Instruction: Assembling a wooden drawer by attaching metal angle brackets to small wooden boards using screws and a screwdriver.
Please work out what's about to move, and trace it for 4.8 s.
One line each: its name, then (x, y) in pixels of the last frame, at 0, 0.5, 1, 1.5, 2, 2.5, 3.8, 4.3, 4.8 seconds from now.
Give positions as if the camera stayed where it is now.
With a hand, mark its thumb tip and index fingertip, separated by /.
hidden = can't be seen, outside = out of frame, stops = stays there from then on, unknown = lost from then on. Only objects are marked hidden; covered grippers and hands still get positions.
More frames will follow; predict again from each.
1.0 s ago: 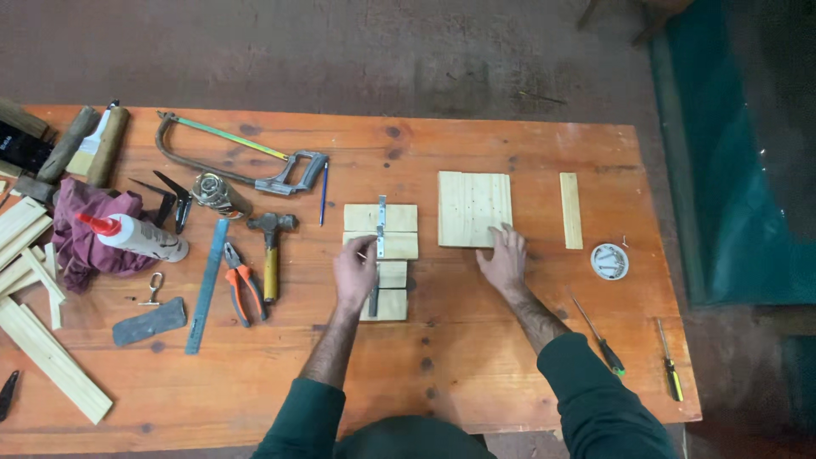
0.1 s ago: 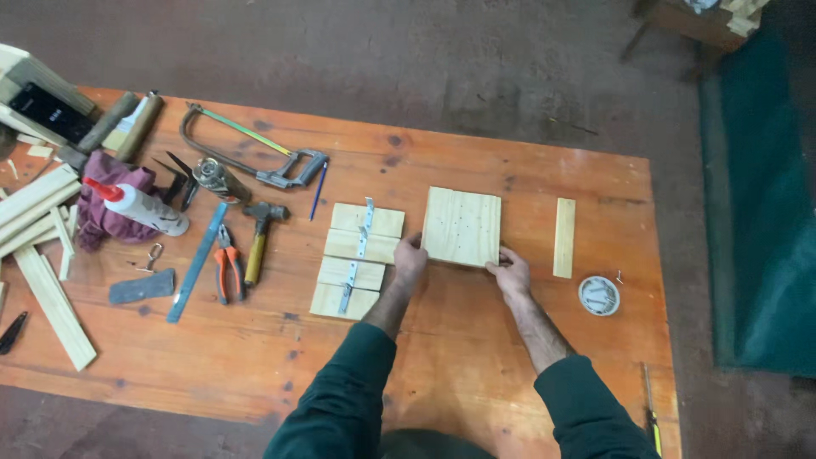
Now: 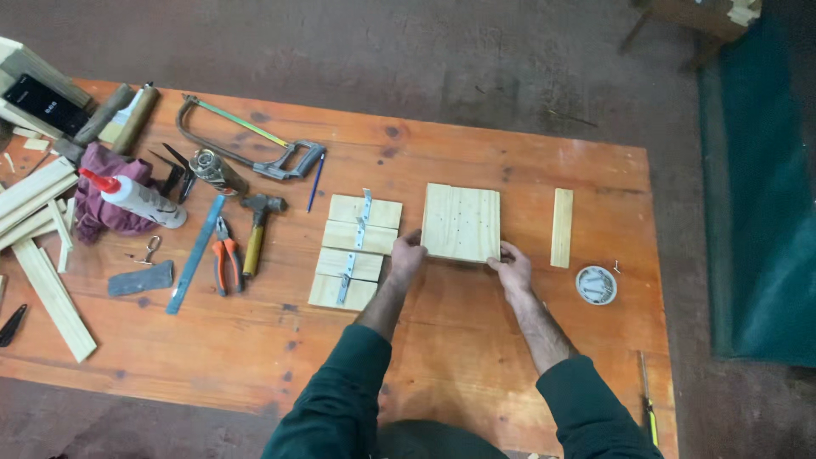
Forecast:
square wooden panel with holes: (460, 223) (459, 287) (462, 319) (461, 319) (464, 322) (467, 324) (454, 320) stops
left hand: (430, 249)/(427, 229) (416, 322)/(415, 295) (420, 353)/(421, 327) (422, 351)/(422, 325) (431, 300)/(432, 281) (428, 300)/(428, 287) (417, 338)/(409, 330) (340, 297)/(328, 293) (341, 295)/(337, 293)
right hand: (484, 259)/(500, 241) (483, 329)/(499, 306) (493, 354)/(503, 335) (491, 354)/(500, 335) (483, 375)/(511, 342) (509, 351)/(521, 334) (488, 317)/(500, 293) (487, 320)/(490, 300) (490, 322)/(490, 300)

